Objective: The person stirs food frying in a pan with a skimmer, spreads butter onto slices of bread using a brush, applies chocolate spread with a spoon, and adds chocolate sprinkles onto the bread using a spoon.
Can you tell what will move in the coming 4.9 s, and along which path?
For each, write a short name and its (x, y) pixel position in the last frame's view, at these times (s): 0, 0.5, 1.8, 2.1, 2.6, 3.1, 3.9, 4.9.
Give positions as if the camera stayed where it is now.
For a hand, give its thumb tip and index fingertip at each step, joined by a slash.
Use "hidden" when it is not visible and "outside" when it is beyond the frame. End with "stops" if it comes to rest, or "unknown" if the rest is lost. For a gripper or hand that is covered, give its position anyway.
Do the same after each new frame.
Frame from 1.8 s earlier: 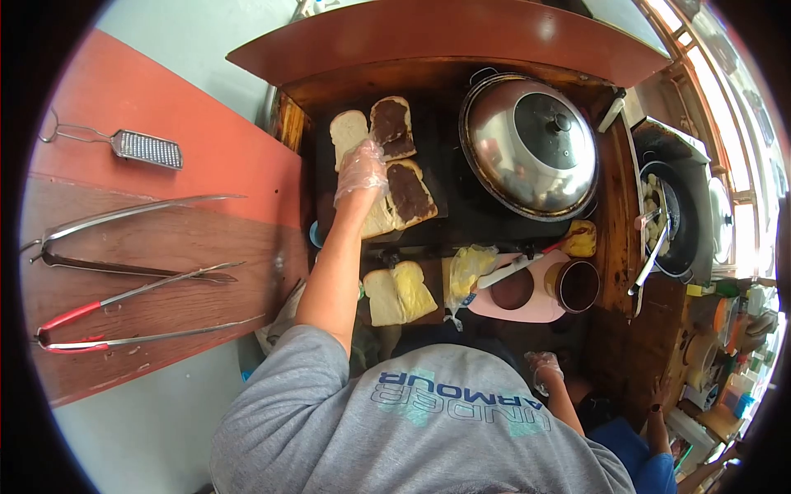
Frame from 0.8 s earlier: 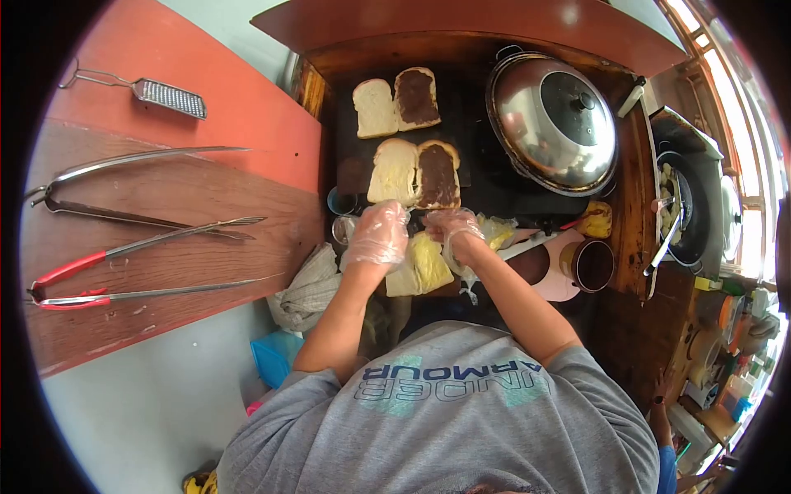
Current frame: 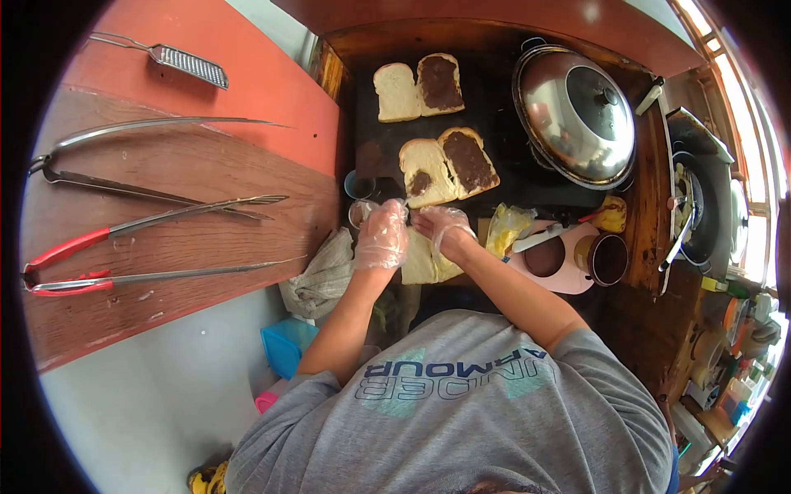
metal spoon: (409, 207) (413, 205) (406, 162) (401, 152) (419, 188) (429, 193) (401, 206) (557, 252)
joined pair of bread slices with chocolate spread on both halves: (447, 167) (448, 168) (446, 161) (446, 160) (446, 159) (449, 158) (446, 150) (446, 150)
left hand: (399, 213)/(396, 214) (397, 225)/(394, 224) (386, 182)/(391, 174) (380, 170)/(385, 159) (407, 209)/(410, 201) (410, 210)/(411, 211) (400, 236)/(405, 237) (607, 260)/(600, 258)
right hand: (424, 208)/(418, 208) (425, 208)/(423, 207) (440, 192)/(435, 193) (436, 190)/(435, 194) (438, 194)/(435, 192) (441, 192)/(439, 190) (443, 198)/(435, 188) (603, 284)/(614, 271)

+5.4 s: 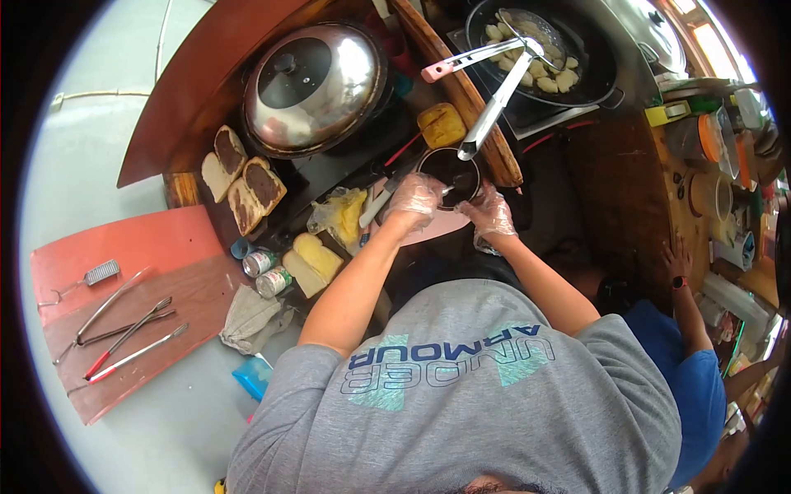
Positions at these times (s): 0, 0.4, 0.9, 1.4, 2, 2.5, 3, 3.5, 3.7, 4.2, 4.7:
metal spoon: (447, 190) (336, 197) (238, 234) (251, 223) (252, 234) (239, 202) (219, 190) (220, 204) (244, 221) (219, 217) (225, 234)
joined pair of bread slices with chocolate spread on both halves: (256, 195) (256, 195) (256, 195) (256, 195) (256, 195) (254, 192) (245, 198) (242, 199) (241, 202) (239, 202) (247, 209)
left hand: (439, 193)/(438, 190) (321, 223)/(324, 214) (243, 244)/(240, 236) (257, 246)/(253, 239) (260, 258)/(258, 251) (228, 212)/(229, 210) (214, 200)/(215, 197) (217, 216)/(218, 217) (237, 232)/(238, 231) (215, 232)/(217, 229) (217, 251)/(219, 247)
right hand: (460, 206)/(479, 180) (439, 252)/(455, 234) (284, 206)/(296, 196) (279, 201)/(281, 205) (273, 206)/(274, 205) (285, 191)/(291, 186) (275, 198)/(281, 193) (275, 200)/(280, 193) (274, 198)/(280, 191) (268, 227)/(276, 224) (252, 247)/(255, 250)

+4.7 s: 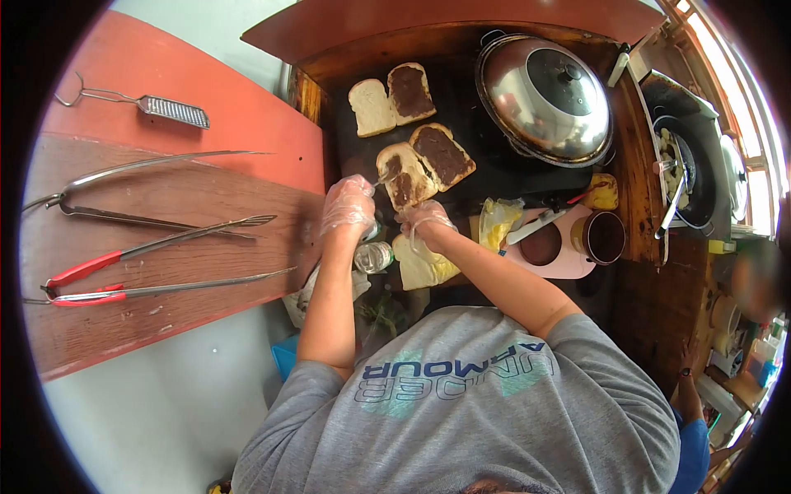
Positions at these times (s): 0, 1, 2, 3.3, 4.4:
metal spoon: (384, 178) (387, 214) (612, 194) hidden hidden
clear rectangular tub of food pieces: hidden hidden hidden (747, 282) (739, 322)
left hand: (360, 192)/(363, 188) (380, 232)/(384, 238) (602, 198)/(600, 195) (725, 311)/(728, 306) (739, 294)/(751, 271)
right hand: (399, 209)/(398, 215) (400, 206)/(403, 204) (578, 295)/(572, 291) (748, 305)/(744, 305) (739, 339)/(736, 340)

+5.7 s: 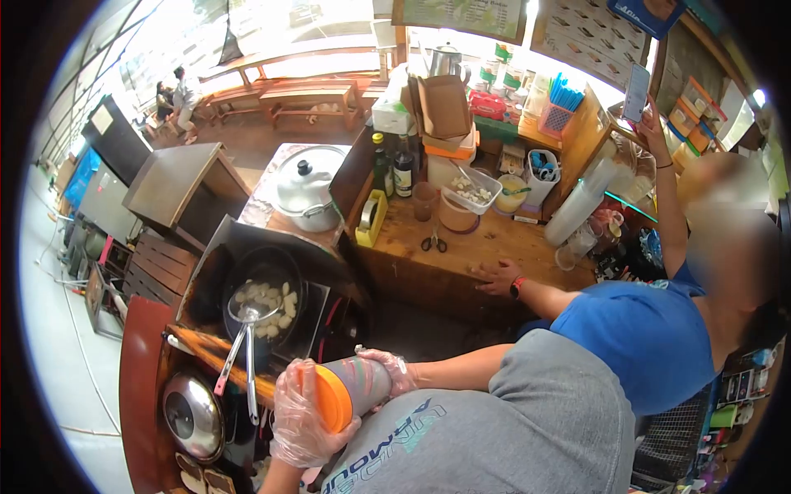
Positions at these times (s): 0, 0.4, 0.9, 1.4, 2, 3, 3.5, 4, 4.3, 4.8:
clear jar of chocolate sprinkles: (356, 387) (309, 459) (321, 492) (321, 482) (316, 465) (305, 491) outside outside (313, 486) (321, 467)
orange jar lid: (328, 398) (272, 466) outside outside (283, 484) hidden hidden outside outside (294, 482)
pink plastic scoop: hidden hidden hidden outside (307, 479) outside outside outside outside (309, 486)
left hand: (356, 424)/(316, 364) (293, 491)/(235, 468) outside outside outside outside outside outside outside outside
right hand: (358, 350)/(344, 377) (316, 440)/(299, 450) (290, 492)/outside (294, 475)/(294, 488) (286, 459)/(283, 476) (278, 492)/outside outside outside (287, 484)/outside (301, 482)/(296, 485)

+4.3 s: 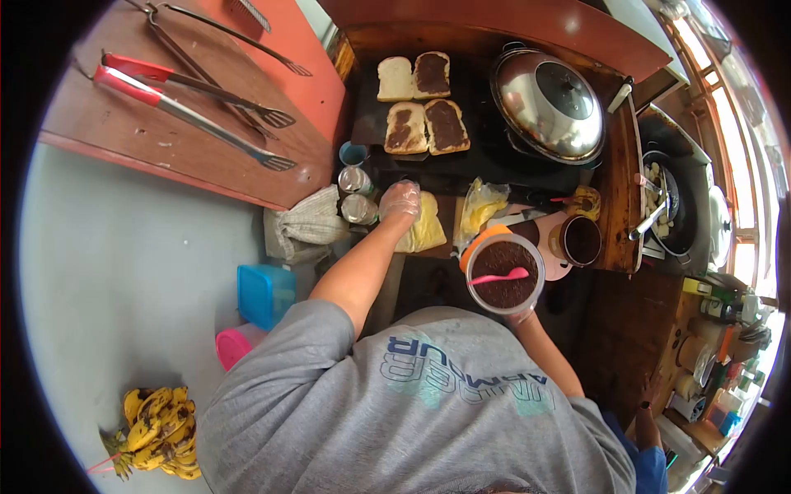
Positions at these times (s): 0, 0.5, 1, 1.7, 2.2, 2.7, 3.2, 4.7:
clear jar of chocolate sprinkles: (504, 274) (551, 291) hidden hidden hidden hidden hidden (581, 303)
orange jar lid: (482, 243) (527, 260) hidden hidden hidden hidden hidden (587, 252)
pink plastic scoop: (502, 277) (547, 293) hidden hidden hidden hidden hidden (610, 332)
left hand: (414, 189)/(409, 193) (412, 178)/(413, 192) (419, 181)/(411, 191) (411, 179)/(411, 188) (418, 180)/(407, 189) (407, 179)/(407, 189) (402, 176)/(402, 186) (595, 341)/(586, 322)
right hand: (532, 258)/(499, 246) (550, 282)/(533, 269) unknown

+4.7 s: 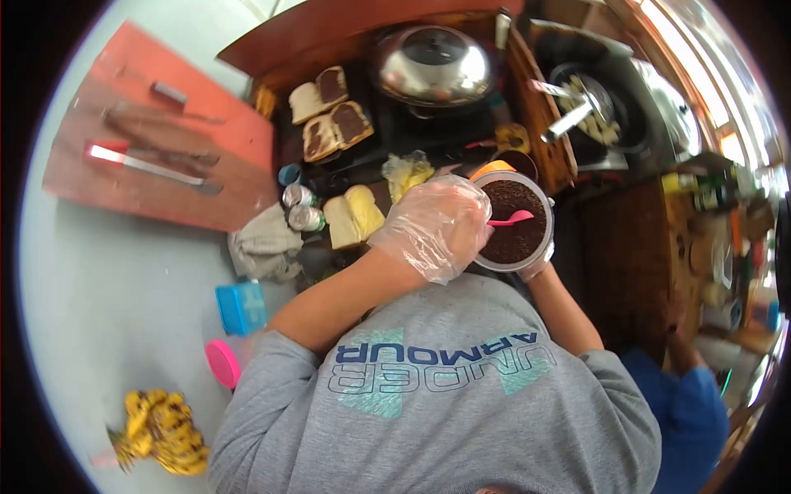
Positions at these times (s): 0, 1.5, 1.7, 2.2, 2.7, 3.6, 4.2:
clear jar of chocolate sprinkles: (510, 222) (425, 214) (445, 220) (473, 229) (478, 233) (426, 218) (395, 216)
orange jar lid: (492, 169) hidden (413, 207) (440, 217) (444, 219) hidden hidden
pink plastic scoop: (510, 220) (333, 207) (348, 221) (338, 204) (346, 214) (393, 201) (357, 210)
left hand: (492, 234)/(474, 219) (325, 211)/(327, 219) (341, 224)/(341, 231) (331, 207)/(331, 213) (339, 217)/(339, 223) (376, 207)/(376, 208) (338, 212)/(338, 222)
right hand: (543, 206)/(508, 192) (445, 194)/(417, 196) (463, 200)/(432, 201) (481, 215)/(457, 213) (487, 220)/(463, 217) (457, 194)/(424, 196) (432, 195)/(401, 200)

